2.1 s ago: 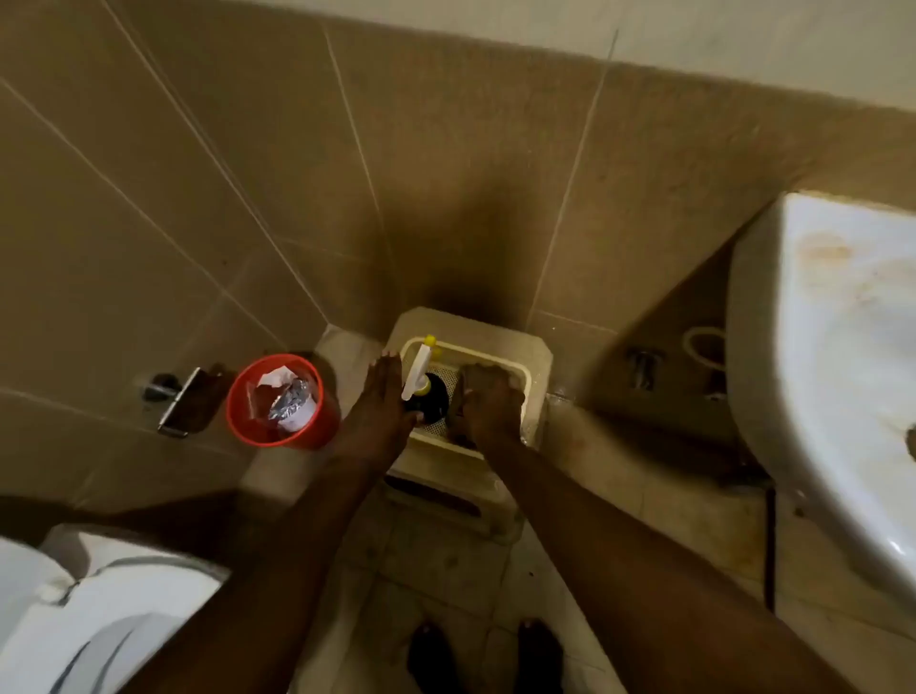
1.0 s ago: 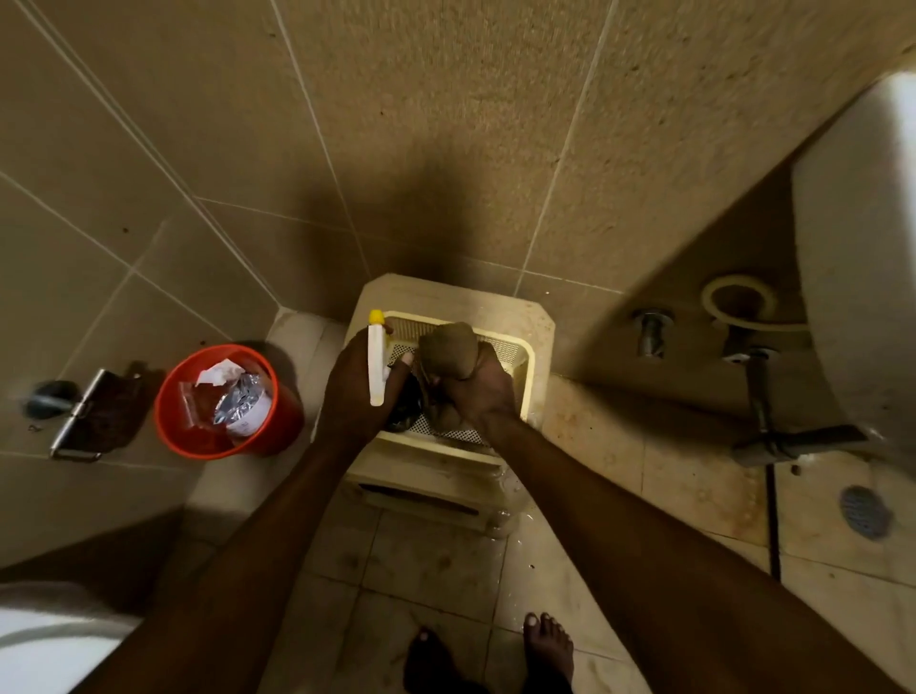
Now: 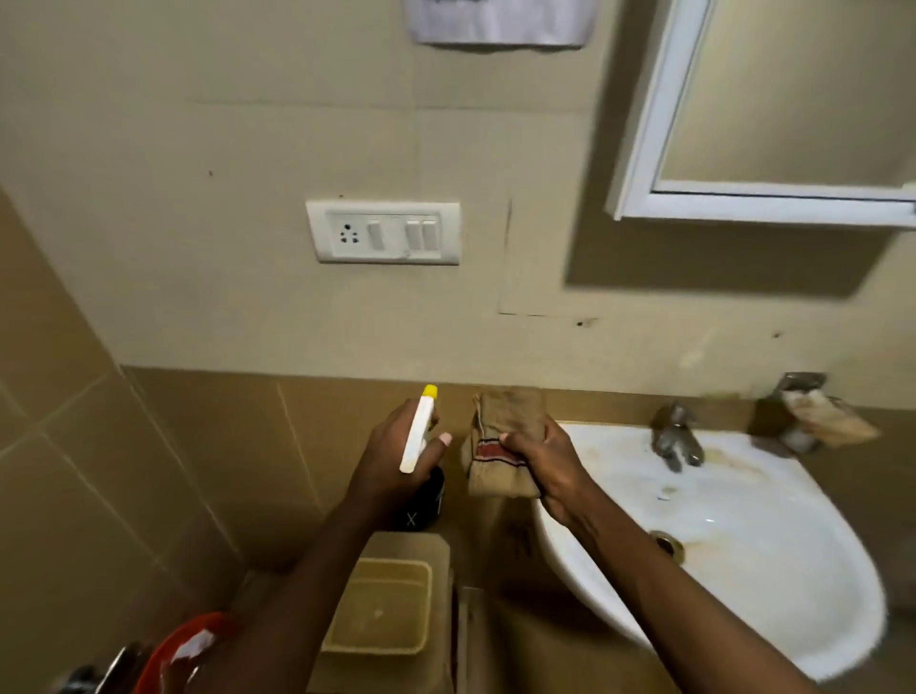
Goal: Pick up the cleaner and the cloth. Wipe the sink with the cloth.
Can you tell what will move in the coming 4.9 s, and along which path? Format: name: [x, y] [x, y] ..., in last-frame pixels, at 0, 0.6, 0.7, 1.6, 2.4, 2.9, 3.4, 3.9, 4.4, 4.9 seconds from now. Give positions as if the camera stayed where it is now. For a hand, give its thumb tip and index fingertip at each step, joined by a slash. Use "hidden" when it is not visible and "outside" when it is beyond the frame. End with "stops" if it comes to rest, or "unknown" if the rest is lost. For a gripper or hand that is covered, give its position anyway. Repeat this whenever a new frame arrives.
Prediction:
black spray bottle with white trigger head: [419, 472] [761, 603] [784, 605] [729, 537] [727, 528] [712, 539] [711, 543] [712, 539] [709, 542] [735, 545]
brown cloth with red stripe: [505, 441] outside outside [822, 494] [709, 438] [704, 460] [718, 462] [715, 460] [713, 468] [773, 463]
left hand: [447, 432]/[436, 422] [818, 555]/[785, 542] [845, 558]/[806, 545] [744, 494]/[737, 503] [733, 487]/[731, 492] [715, 500]/[718, 503] [721, 511]/[720, 516] [721, 507]/[720, 511] [720, 512]/[721, 515] [761, 514]/[746, 520]
right hand: [502, 443]/[502, 422] outside outside [807, 489]/[812, 487] [702, 456]/[703, 443] [700, 465]/[685, 455] [713, 468]/[698, 458] [722, 471]/[697, 452] [720, 478]/[694, 461] [766, 491]/[749, 453]

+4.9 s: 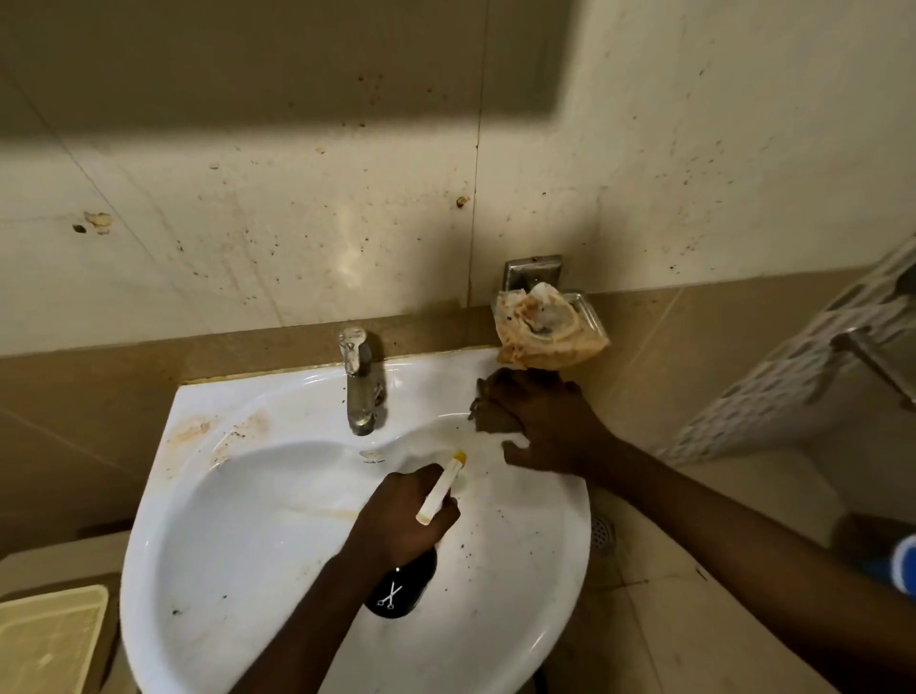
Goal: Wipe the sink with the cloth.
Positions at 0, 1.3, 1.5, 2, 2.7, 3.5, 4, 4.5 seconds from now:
black spray bottle with white trigger head: [408, 555] [391, 572] [392, 570] [400, 579] [384, 576] [371, 623] [333, 610] [352, 595]
brown cloth with red stripe: [498, 408] [521, 452] [495, 450] [530, 409] [514, 494] [502, 542] [451, 569] [478, 491]
left hand: [454, 500]/[440, 507] [433, 512]/[415, 518] [428, 509]/[415, 510] [447, 525]/[428, 525] [433, 518]/[412, 518] [431, 578]/[413, 574] [385, 555]/[371, 534] [402, 554]/[401, 514]
right hand: [495, 444]/[488, 387] [517, 444]/[502, 432] [498, 440]/[481, 430] [532, 418]/[535, 387] [537, 478]/[528, 461] [540, 552]/[540, 536] [466, 563]/[466, 554] [492, 491]/[492, 480]

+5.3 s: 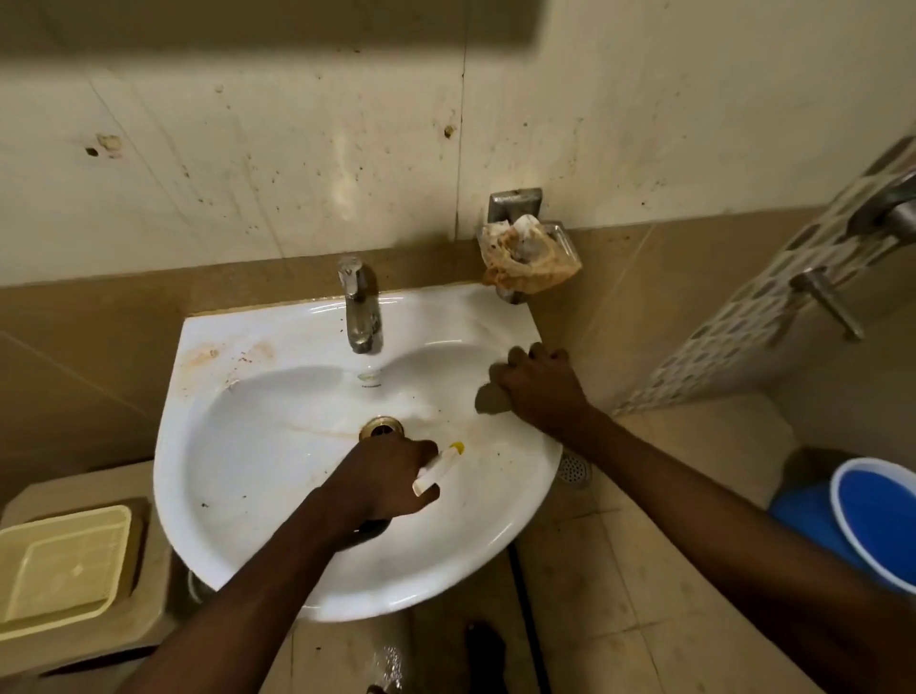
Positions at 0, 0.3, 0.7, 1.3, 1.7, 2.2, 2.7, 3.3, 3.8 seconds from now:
black spray bottle with white trigger head: [382, 511] [368, 519] [341, 522] [341, 490] [342, 470] [360, 458] [401, 483] [350, 501] [370, 523]
brown cloth with red stripe: [497, 393] [476, 395] [428, 406] [440, 426] [429, 398] [480, 385] [507, 388] [438, 473] [493, 396]
left hand: [440, 476]/[424, 463] [428, 487]/[415, 473] [398, 486]/[394, 460] [402, 440]/[401, 417] [388, 441]/[377, 437] [406, 440]/[397, 433] [447, 469]/[441, 457] [407, 479]/[403, 456] [431, 504]/[415, 497]
right hand: [508, 394]/[515, 387] [509, 400]/[505, 381] [459, 425]/[456, 406] [458, 427]/[455, 412] [427, 377]/[425, 376] [483, 366]/[483, 361] [513, 395]/[512, 379] [456, 484]/[456, 463] [525, 403]/[525, 390]

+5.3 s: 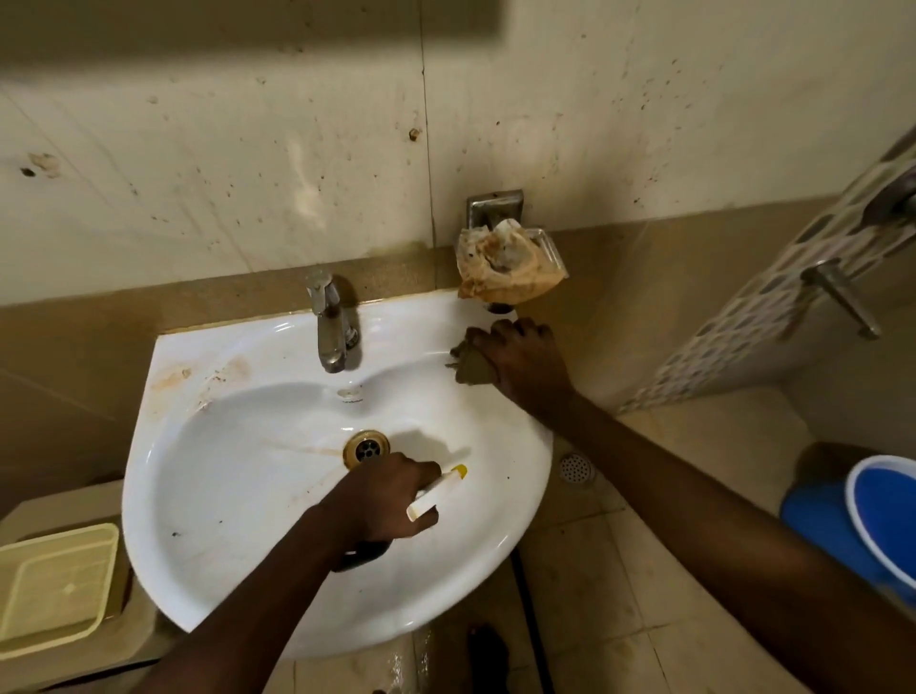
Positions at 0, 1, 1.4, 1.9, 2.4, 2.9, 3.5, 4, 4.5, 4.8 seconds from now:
black spray bottle with white trigger head: [379, 527] [329, 561] [320, 569] [300, 578] [268, 579] [263, 568] [275, 610] [234, 629] [201, 560] [192, 556]
brown cloth with red stripe: [477, 363] [479, 464] [484, 471] [499, 465] [466, 461] [450, 507] [447, 491] [478, 497] [337, 569] [420, 433]
left hand: [436, 505]/[421, 495] [394, 545]/[384, 530] [395, 557]/[399, 523] [372, 565]/[379, 535] [341, 565]/[349, 530] [330, 564]/[351, 519] [346, 607]/[331, 587] [311, 629]/[331, 585] [273, 552]/[287, 513] [268, 539]/[276, 505]
right hand: [492, 360]/[489, 338] [505, 478]/[513, 469] [504, 500]/[516, 485] [501, 486]/[521, 482] [500, 486]/[502, 472] [472, 517]/[485, 495] [464, 484]/[477, 481] [482, 516]/[504, 507] [350, 563]/[385, 544] [442, 439]/[450, 426]

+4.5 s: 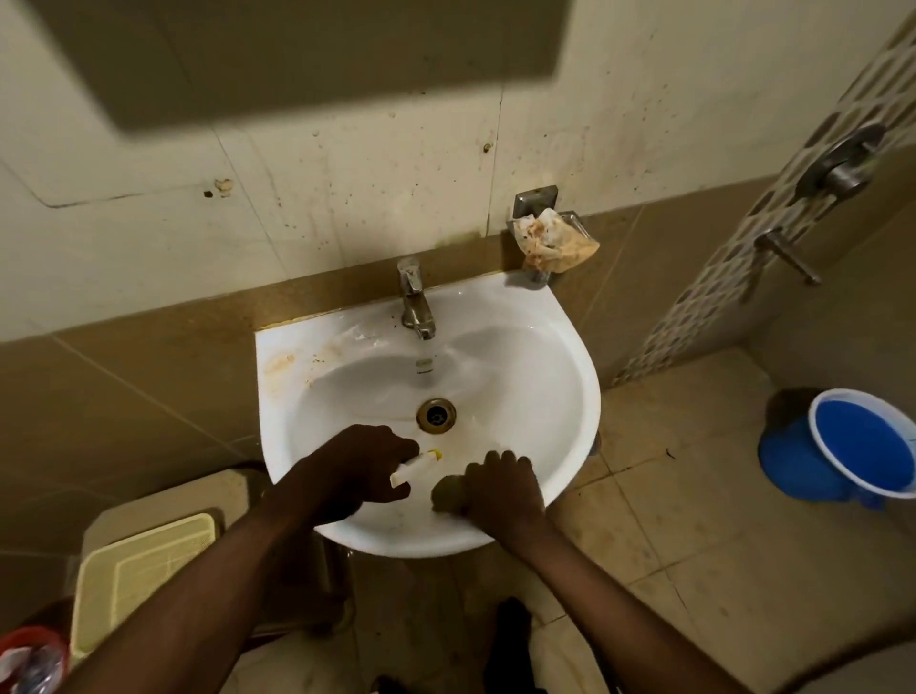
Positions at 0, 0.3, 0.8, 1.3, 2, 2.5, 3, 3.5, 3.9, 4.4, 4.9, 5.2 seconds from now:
black spray bottle with white trigger head: [358, 488] [353, 484] [371, 481] [387, 503] [371, 494] [365, 495] [387, 506] [368, 508] [344, 487] [316, 490] [300, 518] [295, 526]
brown cloth with red stripe: [451, 494] [484, 393] [460, 419] [494, 471] [508, 446] [481, 433] [505, 460] [473, 485] [444, 468] [432, 483] [477, 474] [397, 497]
left hand: [414, 474]/[413, 450] [409, 465]/[404, 444] [423, 473]/[409, 461] [443, 499]/[449, 469] [424, 495]/[421, 474] [416, 491]/[420, 462] [442, 508]/[448, 476] [423, 507]/[431, 472] [401, 486]/[407, 457] [367, 494]/[378, 458] [346, 533]/[358, 499] [347, 532]/[360, 484]
right hand: [464, 485]/[482, 473] [504, 394]/[508, 385] [473, 426]/[480, 410] [510, 474]/[520, 458] [536, 442]/[539, 439] [495, 437]/[503, 426] [524, 465]/[532, 458] [495, 491]/[503, 482] [462, 469]/[471, 456] [441, 493]/[448, 470] [492, 489]/[504, 481] [407, 506]/[422, 505]

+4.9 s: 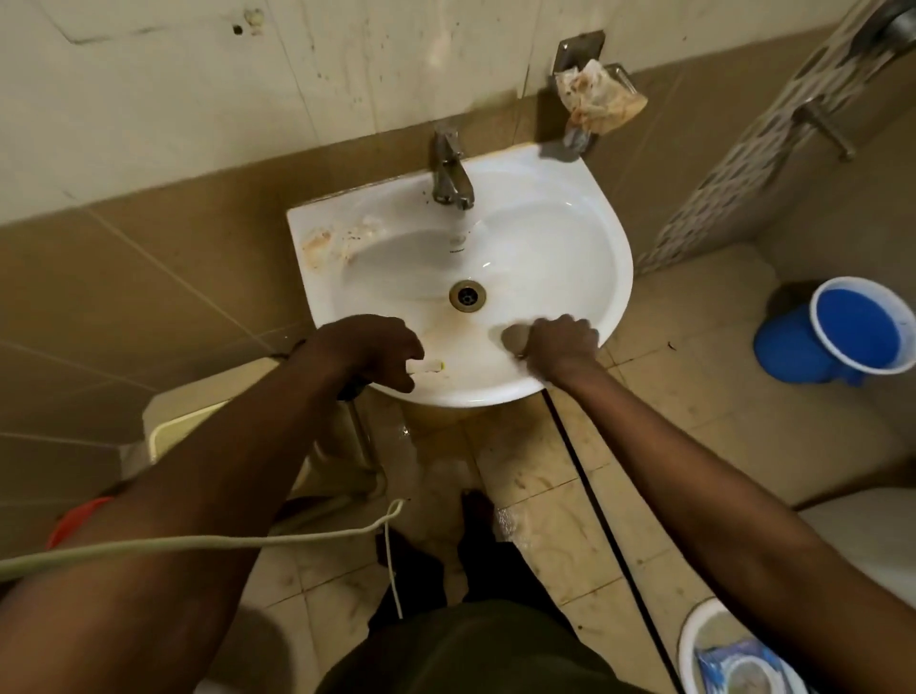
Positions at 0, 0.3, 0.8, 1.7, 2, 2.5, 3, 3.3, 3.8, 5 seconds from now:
black spray bottle with white trigger head: [366, 372] [361, 380] [360, 394] [337, 366] [327, 361] [320, 375] [278, 367] [282, 359] [307, 340] [268, 337]
brown cloth with red stripe: [518, 339] [446, 359] [505, 344] [457, 393] [471, 381] [475, 378] [425, 379] [428, 379] [468, 363] [370, 360]
left hand: [411, 382]/[414, 358] [410, 382]/[413, 347] [409, 395]/[412, 361] [383, 366]/[375, 356] [376, 360]/[372, 346] [372, 376]/[376, 354] [339, 360]/[328, 351] [340, 356]/[338, 341] [364, 338]/[362, 326] [333, 331]/[324, 330]
right hand: [533, 351]/[543, 345] [457, 366]/[469, 367] [527, 362]/[534, 350] [458, 395]/[453, 365] [468, 394]/[470, 368] [473, 393]/[470, 359] [418, 401]/[415, 366] [418, 395]/[428, 368] [458, 375]/[474, 363] [360, 375]/[365, 346]

